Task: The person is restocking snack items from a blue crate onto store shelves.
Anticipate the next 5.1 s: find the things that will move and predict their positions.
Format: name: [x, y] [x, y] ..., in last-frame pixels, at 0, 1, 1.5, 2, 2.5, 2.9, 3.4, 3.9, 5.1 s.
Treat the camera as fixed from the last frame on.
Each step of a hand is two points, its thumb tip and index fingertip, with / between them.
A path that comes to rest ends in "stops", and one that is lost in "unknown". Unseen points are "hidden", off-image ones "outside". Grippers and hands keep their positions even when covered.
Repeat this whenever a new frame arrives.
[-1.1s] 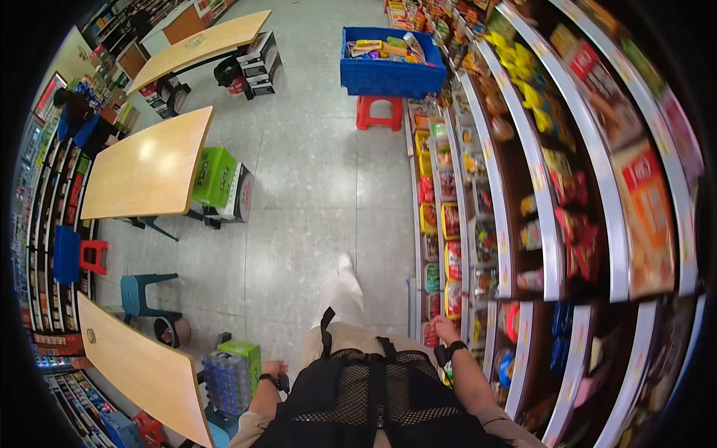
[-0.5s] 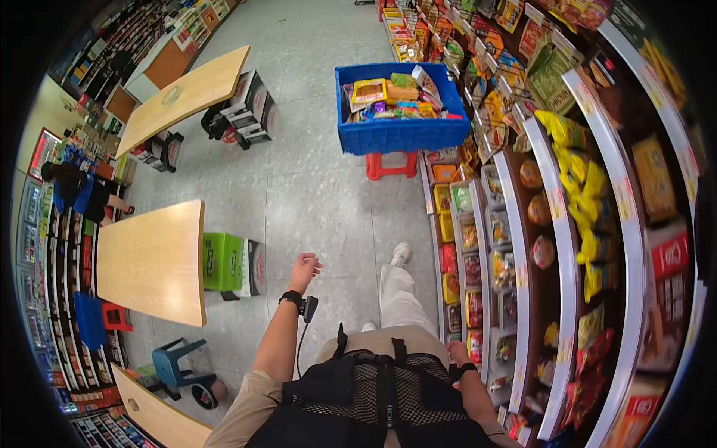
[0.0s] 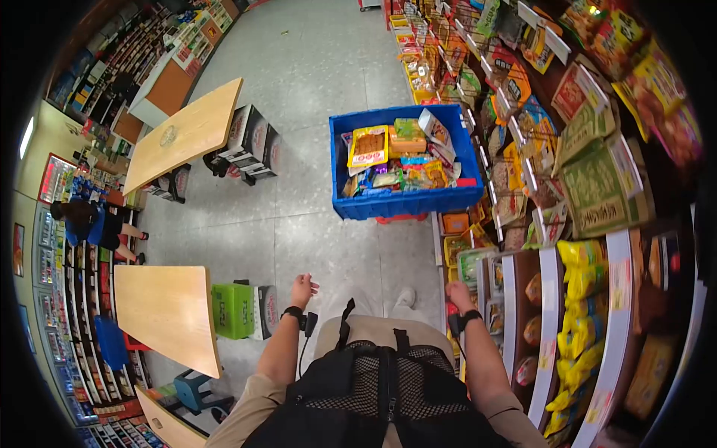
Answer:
yellow snack packet with red and white label: [369, 147] [369, 147] [371, 171] [290, 127] [281, 69] [291, 56] [315, 29] [363, 14] [427, 36]
left hand: [308, 269]/[312, 274] [353, 129]/[359, 131] [329, 136]/[334, 138] [272, 69]/[276, 71] [260, 31]/[263, 32] [275, 18]/[276, 19] outside outside [424, 9]/[425, 12]
right hand: [450, 286]/[447, 287] [376, 133]/[379, 135] [348, 138]/[351, 140] [277, 78]/[280, 84] [264, 28]/[266, 29] [277, 15]/[279, 17] outside outside [428, 10]/[428, 12]

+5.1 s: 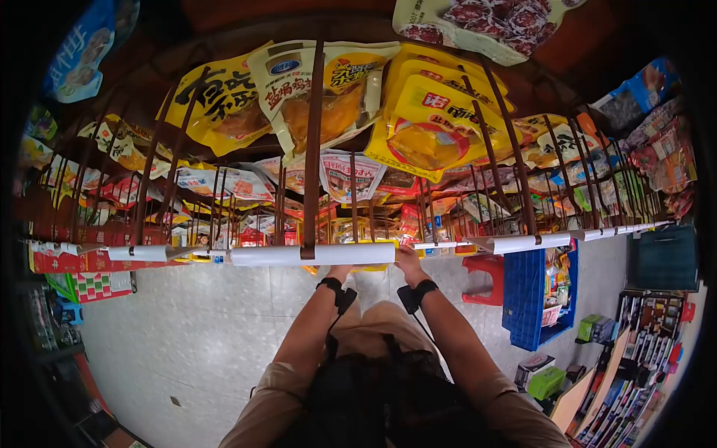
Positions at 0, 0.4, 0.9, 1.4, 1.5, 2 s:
left hand: [357, 249]/[354, 246] [353, 254]/[351, 251] [349, 253]/[348, 247] [349, 257]/[342, 243] [349, 258]/[341, 243] [360, 272]/[360, 274]
right hand: [393, 247]/[391, 246] [391, 250]/[391, 251] [391, 246]/[392, 245] [391, 242]/[399, 231] [393, 241]/[400, 232] [444, 292]/[440, 294]

